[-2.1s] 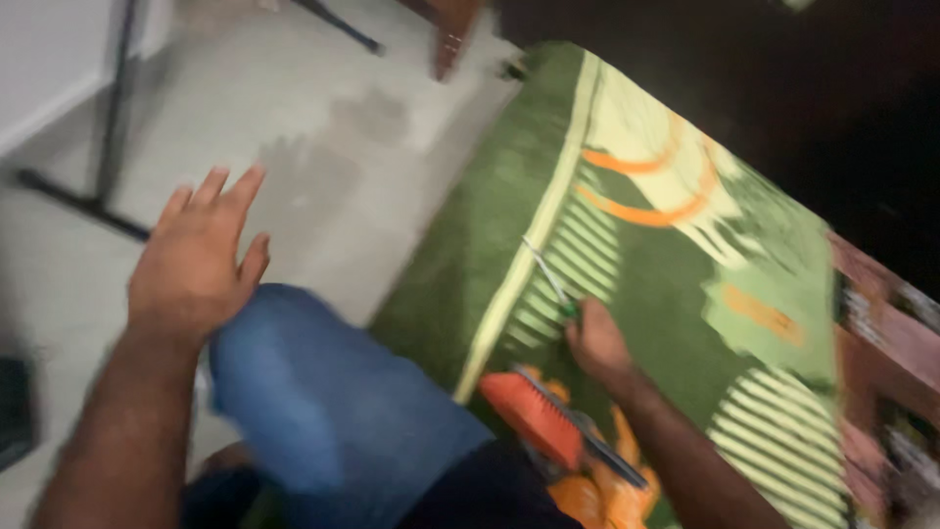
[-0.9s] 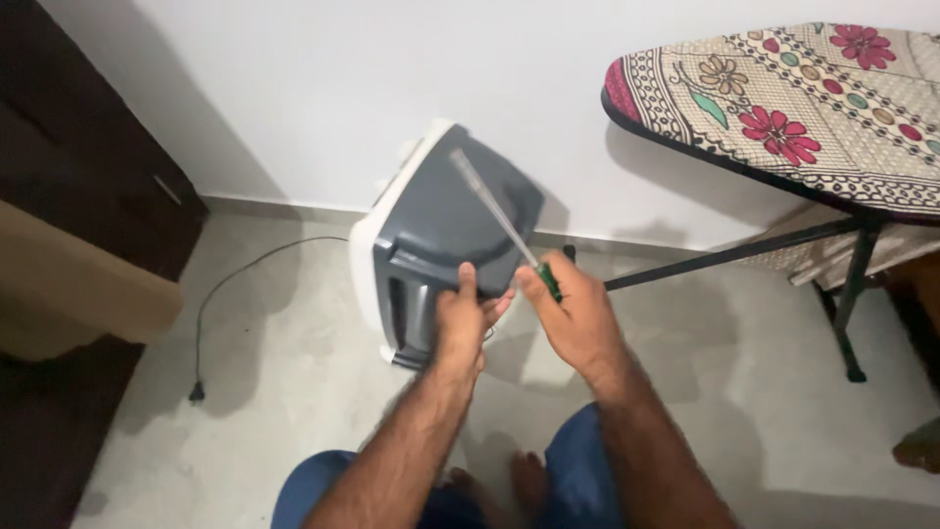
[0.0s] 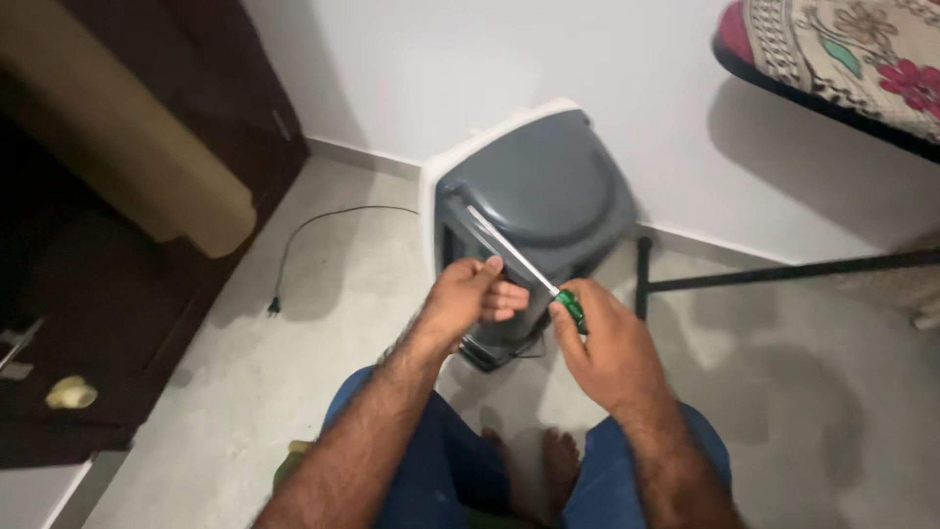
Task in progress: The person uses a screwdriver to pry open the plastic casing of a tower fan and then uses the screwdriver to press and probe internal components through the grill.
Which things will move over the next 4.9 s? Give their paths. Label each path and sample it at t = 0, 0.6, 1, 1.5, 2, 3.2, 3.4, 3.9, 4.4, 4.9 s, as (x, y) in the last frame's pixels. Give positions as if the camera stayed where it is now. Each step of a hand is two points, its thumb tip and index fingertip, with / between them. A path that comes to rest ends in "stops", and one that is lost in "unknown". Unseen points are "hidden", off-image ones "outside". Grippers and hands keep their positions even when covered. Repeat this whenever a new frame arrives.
green-handled screwdriver: (562, 297) (509, 290) (501, 286) (498, 286) (499, 284) (504, 268) (504, 272) (516, 280) (505, 277) (508, 276)
grey and white tower fan: (517, 220) (501, 232) (501, 224) (501, 222) (502, 222) (509, 221) (507, 224) (492, 230) stops
left hand: (489, 248)/(499, 271) (399, 161)/(434, 168) (396, 162)/(431, 169) (395, 160)/(426, 169) (394, 159)/(424, 168) (414, 166)/(421, 164) (416, 173)/(415, 170) (508, 255)/(508, 297) (512, 253)/(508, 294) (509, 252)/(510, 288)
right hand: (555, 305)/(565, 292) (500, 300)/(518, 283) (493, 291)/(516, 293) (488, 292)/(510, 289) (503, 299)/(519, 322) (500, 286)/(524, 288) (498, 286)/(518, 282) (515, 295)/(540, 289) (509, 302)/(531, 300) (512, 301)/(534, 300)

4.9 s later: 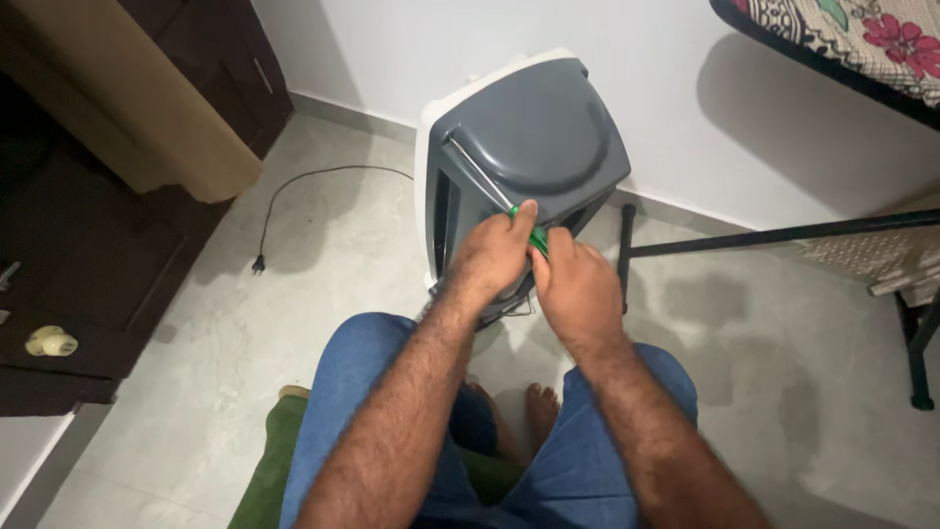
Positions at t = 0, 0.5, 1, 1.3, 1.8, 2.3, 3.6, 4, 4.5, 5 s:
right hand: (528, 248)/(550, 249) (523, 258)/(544, 256) (526, 250)/(546, 252) (524, 250)/(529, 273) (538, 236)/(530, 262) (531, 236)/(519, 266) (527, 252)/(548, 246) stops

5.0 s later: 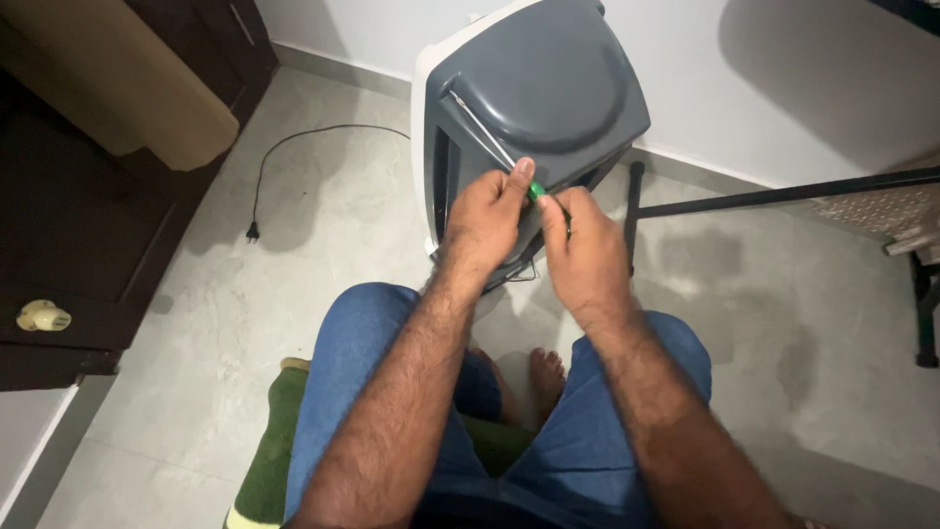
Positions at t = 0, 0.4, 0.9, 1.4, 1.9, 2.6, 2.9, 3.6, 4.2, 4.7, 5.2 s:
left hand: (528, 162)/(517, 210) (521, 166)/(517, 204) (528, 165)/(522, 210) (526, 162)/(521, 206) (520, 161)/(509, 197) (520, 157)/(517, 191) (481, 136)/(476, 161) (427, 95)/(431, 59) stops
right hand: (542, 201)/(554, 206) (533, 194)/(523, 224) (538, 206)/(539, 214) (532, 220)/(557, 201) (537, 211)/(561, 190) (529, 212)/(552, 193) (538, 210)/(552, 208) (526, 210)/(546, 227) (531, 210)/(554, 210) (532, 206)/(552, 220) (535, 205)/(555, 218)

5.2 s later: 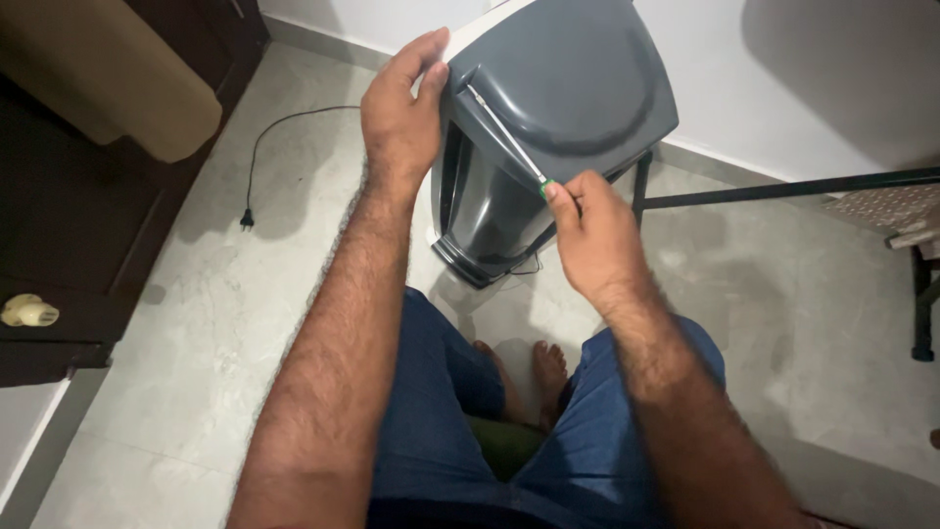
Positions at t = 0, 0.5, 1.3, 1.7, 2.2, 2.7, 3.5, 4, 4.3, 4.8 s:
green-handled screwdriver: (546, 188) (545, 183) (564, 189) (557, 197) (557, 188) (554, 192) (561, 188) (577, 197) (576, 200) (581, 207)
small metal screw: hidden hidden hidden hidden hidden hidden hidden (456, 84) (458, 94) (470, 111)
left hand: (441, 70)/(442, 34) (539, 158)/(518, 203) (557, 166)/(546, 198) (554, 167)/(544, 202) (549, 163)/(539, 198) (548, 163)/(538, 202) (546, 166)/(542, 209) (568, 186)/(568, 218) (513, 162)/(517, 177) (421, 127)/(471, 148)
right hand: (547, 189)/(566, 202) (540, 198)/(553, 183) (560, 212)/(586, 199) (551, 215)/(574, 198) (552, 204)/(578, 189) (552, 216)/(577, 198) (559, 210)/(582, 197) (591, 202)/(598, 202) (600, 212)/(606, 212) (603, 220)/(609, 219)

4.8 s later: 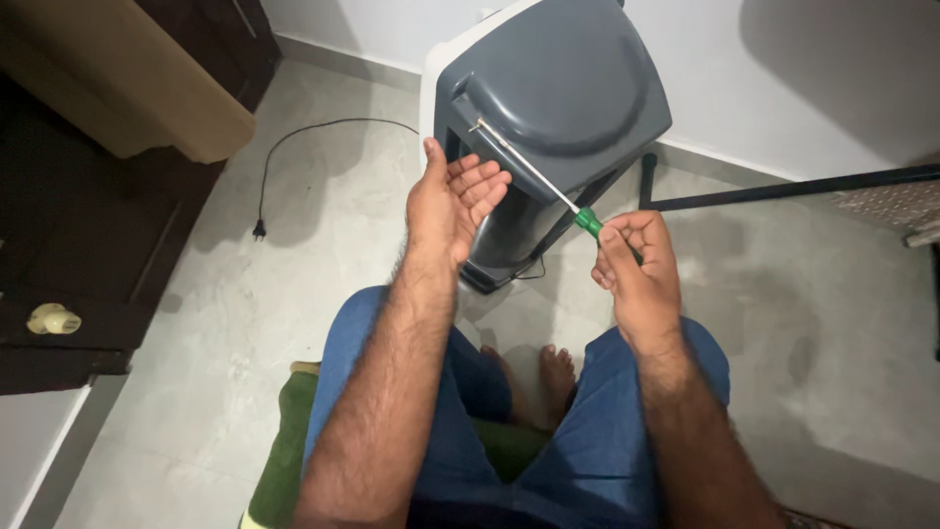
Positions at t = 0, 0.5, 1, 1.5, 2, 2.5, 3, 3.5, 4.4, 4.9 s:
green-handled screwdriver: (585, 219) (580, 228) (580, 231) (631, 191) (695, 136) outside outside (676, 235) (627, 220) (627, 215)
grey and white tower fan: (535, 128) (535, 128) (535, 128) (535, 128) (535, 128) (535, 128) (521, 92) (522, 153) (518, 167) (518, 167)
small metal screw: (474, 128) (470, 134) (465, 128) (556, 137) (646, 133) hidden hidden hidden hidden hidden
left hand: (426, 144)/(476, 163) (456, 134)/(472, 142) (457, 131)/(468, 127) (551, 139)/(542, 117) (640, 140)/(636, 121) (656, 175)/(683, 62) (623, 145)/(633, 116) (596, 231)/(611, 213) (606, 189)/(595, 205) (627, 198)/(605, 207)
right hand: (607, 232)/(613, 230) (597, 244)/(605, 237) (599, 250)/(606, 242) (640, 220)/(637, 184) (663, 136)/(677, 130) outside outside (674, 239)/(675, 219) (624, 226)/(631, 199) (624, 227)/(630, 201)

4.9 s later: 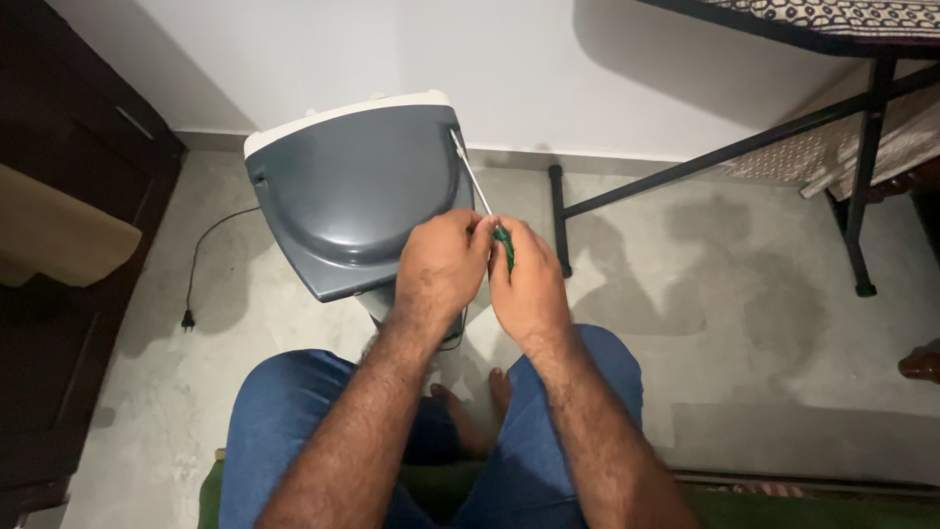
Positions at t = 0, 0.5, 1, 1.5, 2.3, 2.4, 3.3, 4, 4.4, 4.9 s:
left hand: (492, 217)/(482, 228) (492, 217)/(485, 235) (479, 172)/(469, 176) (436, 106)/(433, 102) (515, 257)/(512, 283) (517, 246)/(520, 276) (511, 230)/(505, 264) (522, 234)/(504, 260) (436, 121)/(422, 91) (524, 235)/(504, 267)
right hand: (499, 244)/(498, 219) (491, 248)/(499, 216) (512, 243)/(497, 251) (515, 246)/(502, 255) (519, 251)/(529, 243) (519, 250)/(529, 232) (512, 275)/(536, 268) (532, 262)/(526, 274) (517, 258)/(528, 256) (512, 274)/(516, 249)

